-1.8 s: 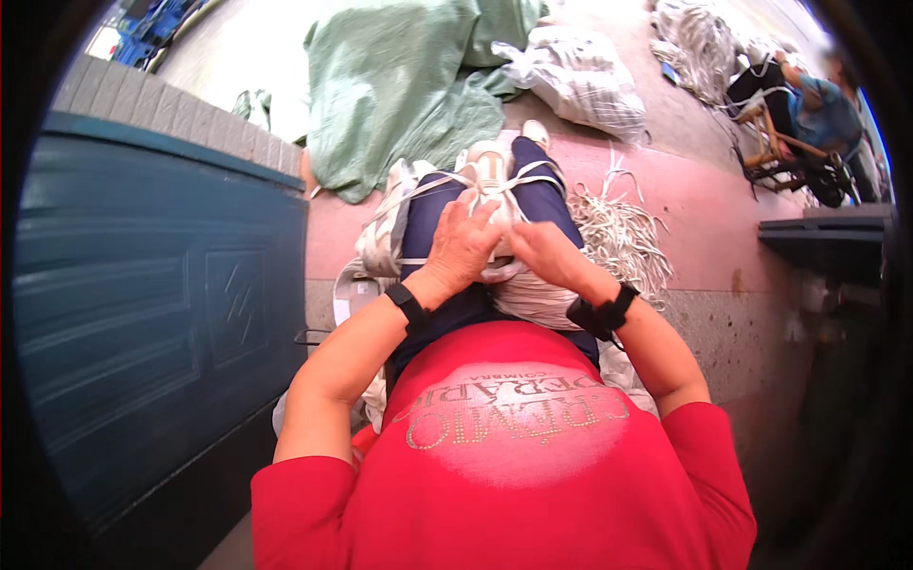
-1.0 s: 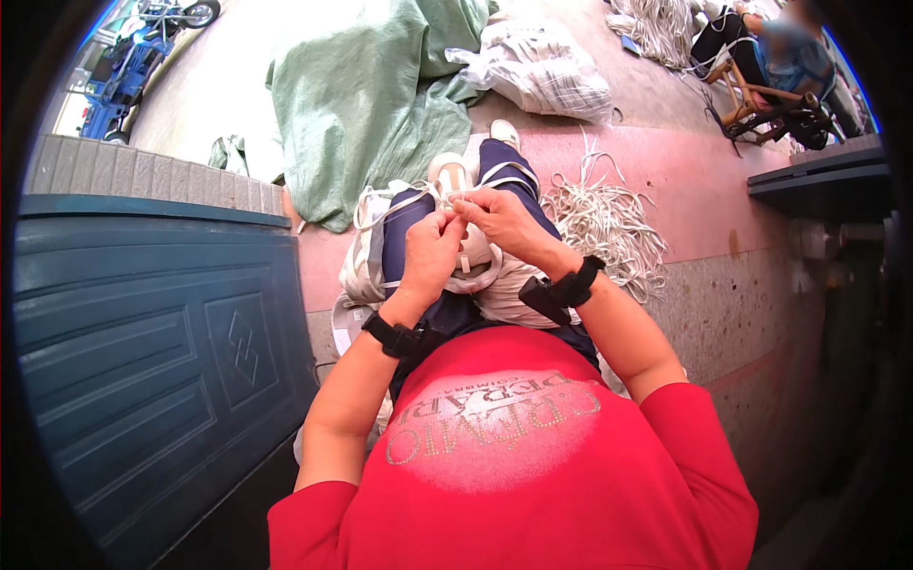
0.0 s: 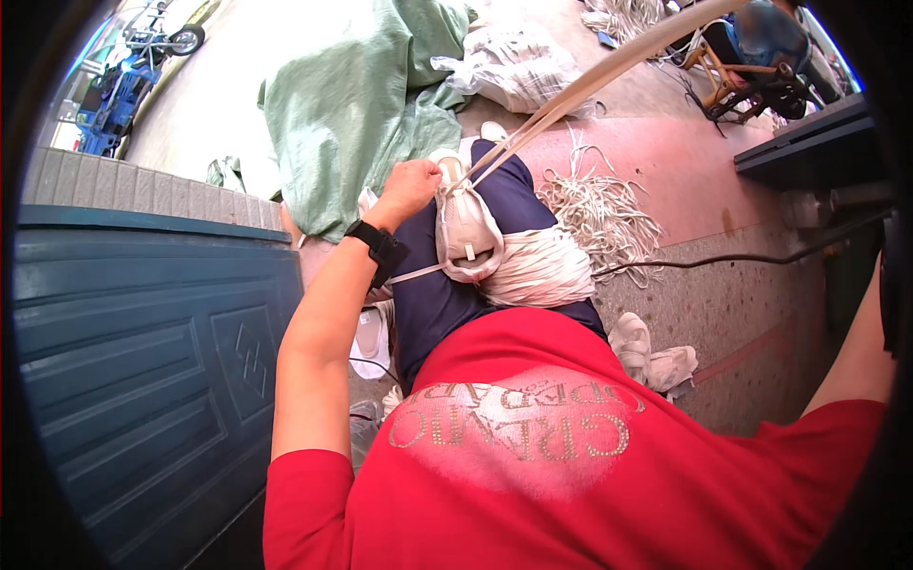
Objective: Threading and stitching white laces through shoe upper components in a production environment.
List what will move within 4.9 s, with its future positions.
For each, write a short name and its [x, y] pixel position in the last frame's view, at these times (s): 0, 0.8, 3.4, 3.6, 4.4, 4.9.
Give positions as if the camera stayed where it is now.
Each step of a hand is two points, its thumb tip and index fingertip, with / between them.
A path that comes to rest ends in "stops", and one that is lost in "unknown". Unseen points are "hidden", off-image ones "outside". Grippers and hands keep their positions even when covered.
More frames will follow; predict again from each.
white shoelace: [462, 182] [465, 178] [455, 191] [462, 176] [454, 196] [448, 197]
left hand: [438, 175]/[438, 174] [441, 191]/[439, 190] [162, 141]/[153, 167] [82, 246]/[80, 260] [424, 204]/[431, 209] [424, 214]/[426, 217]
right hand: [805, 167]/[796, 162] [817, 149]/[810, 145] unknown

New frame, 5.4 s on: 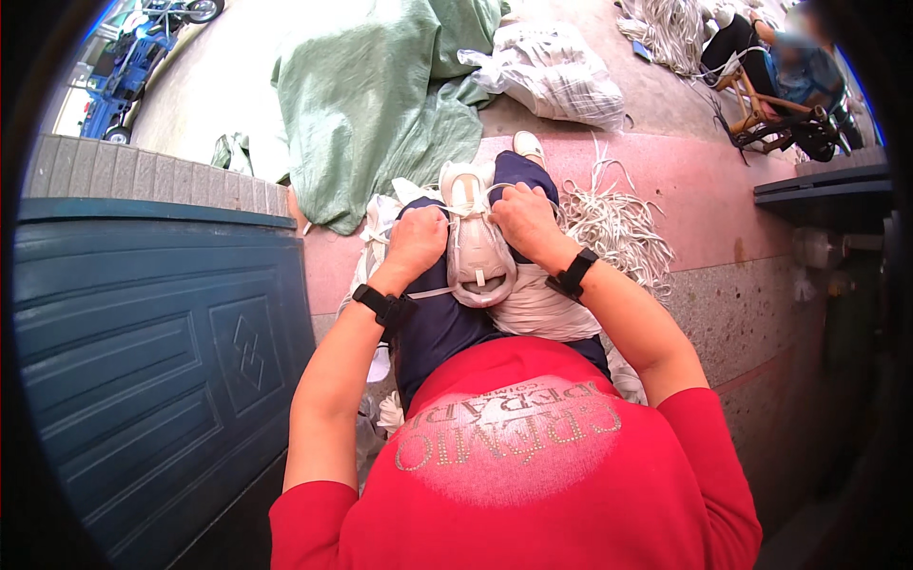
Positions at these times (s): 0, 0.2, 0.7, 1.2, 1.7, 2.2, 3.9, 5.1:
white shoelace: [469, 211] [469, 212] [470, 213] [484, 196] [476, 212] [481, 219] [486, 232] [473, 216]
left hand: [442, 221]/[438, 222] [449, 220]/[441, 221] [453, 233]/[446, 228] [470, 203]/[461, 198] [477, 190]/[474, 185] [442, 199]/[445, 195] [125, 210]/[124, 223] [454, 204]/[441, 208]
right hand: [494, 219]/[504, 219] [494, 219]/[502, 222] [490, 226]/[501, 224] [487, 227]/[487, 227] [552, 200]/[542, 190] [837, 158]/[830, 139] [878, 214]/[877, 208] [508, 223]/[502, 219]

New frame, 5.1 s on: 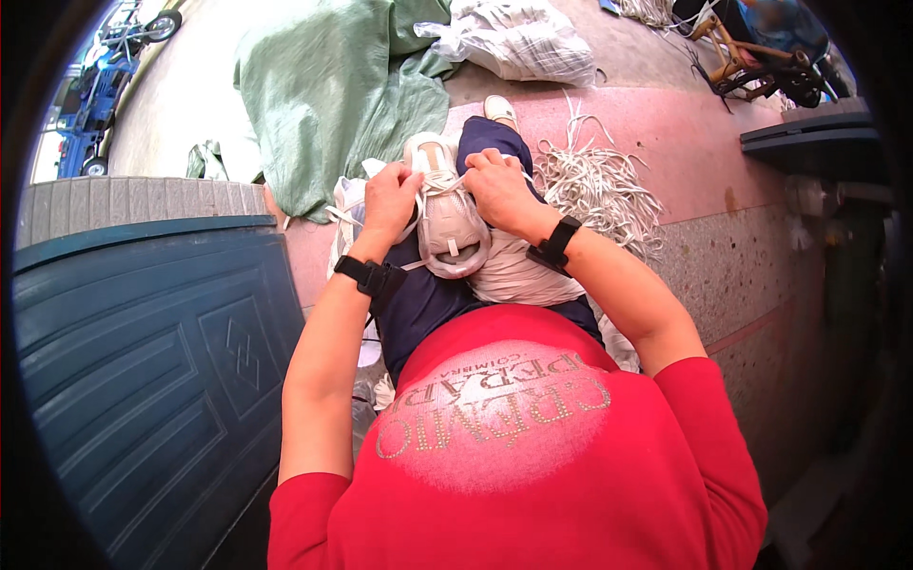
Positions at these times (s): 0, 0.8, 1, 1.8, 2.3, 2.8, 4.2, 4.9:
white shoelace: [441, 185] [439, 188] [441, 188] [440, 185] [440, 187] [446, 174] [468, 189] [446, 186]
left hand: [419, 176]/[407, 181] [426, 199]/[419, 207] [421, 212]/[419, 207] [424, 200]/[416, 202] [425, 213]/[419, 205] [433, 180]/[427, 178] [449, 180]/[447, 177] [422, 168]/[419, 159]
right hand: [478, 188]/[471, 185] [465, 200]/[476, 192] [472, 192]/[478, 191] [470, 191]/[474, 191] [475, 189]/[484, 186] [470, 195]/[468, 192] [478, 193]/[480, 181] [505, 215]/[522, 218]

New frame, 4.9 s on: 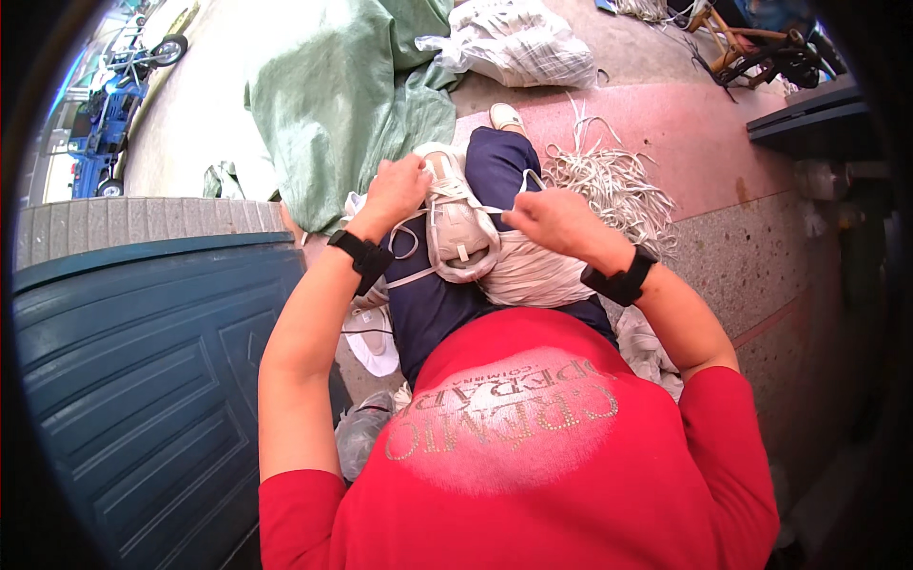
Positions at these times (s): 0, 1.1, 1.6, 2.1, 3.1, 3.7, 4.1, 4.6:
left hand: [429, 178]/[425, 170] [417, 214]/[414, 214] [433, 192]/[432, 186] [199, 169]/[202, 184] [416, 218]/[419, 217] [428, 217]/[426, 215] [444, 231]/[432, 222] [449, 200]/[444, 201]
right hand: [509, 219]/[527, 220] [451, 219]/[454, 213] unknown

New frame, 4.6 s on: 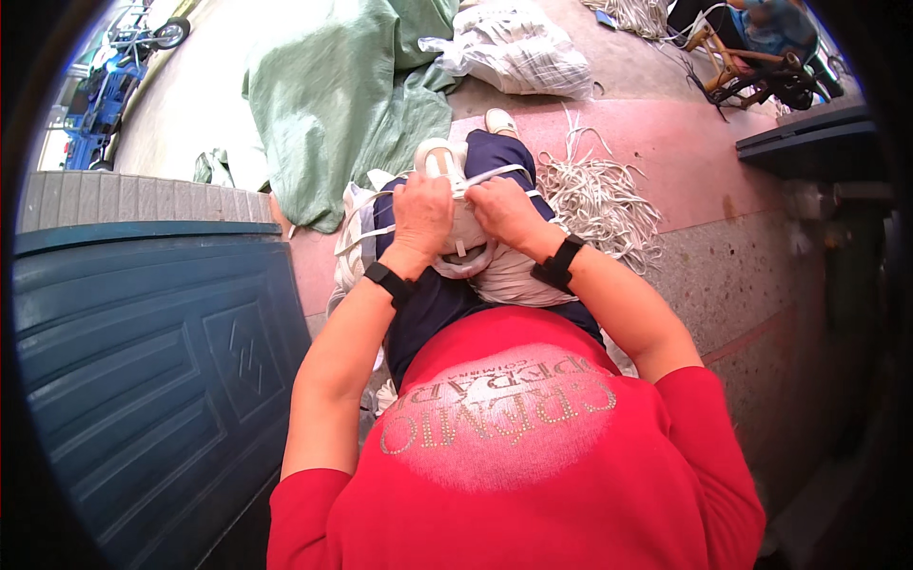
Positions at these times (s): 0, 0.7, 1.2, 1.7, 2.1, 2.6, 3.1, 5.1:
white shoelace: [461, 185] [487, 189] [451, 191] [465, 194] [476, 208] [473, 200] [479, 206] [501, 183]
left hand: [448, 195]/[443, 196] [478, 176]/[473, 170] [424, 189]/[422, 181] [448, 192]/[444, 183] [458, 189]/[457, 182] [445, 172]/[439, 165] [471, 191]/[471, 179] [485, 173]/[471, 197]

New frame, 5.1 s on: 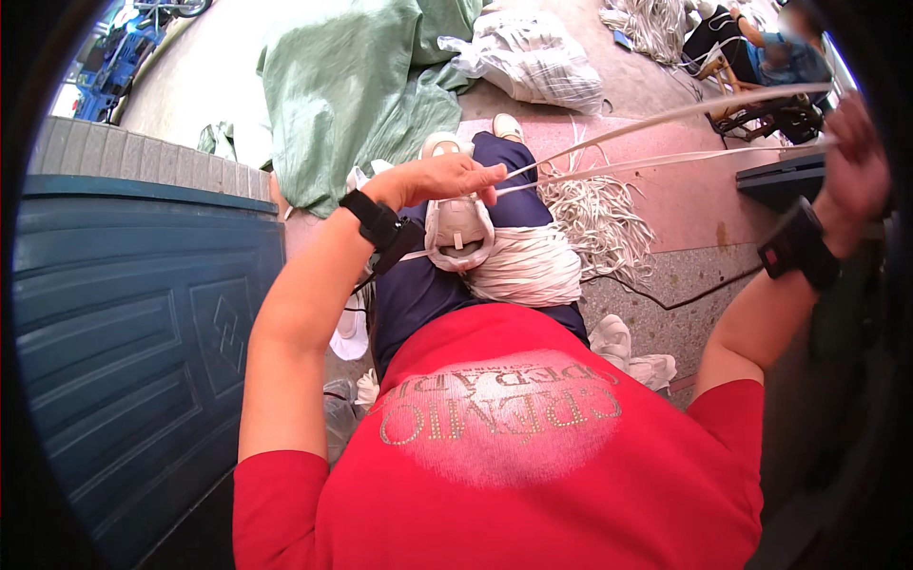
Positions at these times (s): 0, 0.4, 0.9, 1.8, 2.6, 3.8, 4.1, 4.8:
white shoelace: [506, 181] [452, 187] [446, 187] [443, 189] [457, 187] stops
left hand: [493, 169]/[475, 192] [133, 100]/[139, 103] [385, 183]/[384, 163] [445, 211]/[437, 207] [442, 199]/[448, 191] [438, 197]/[432, 198] [443, 193]/[438, 196] [447, 196]/[448, 187]

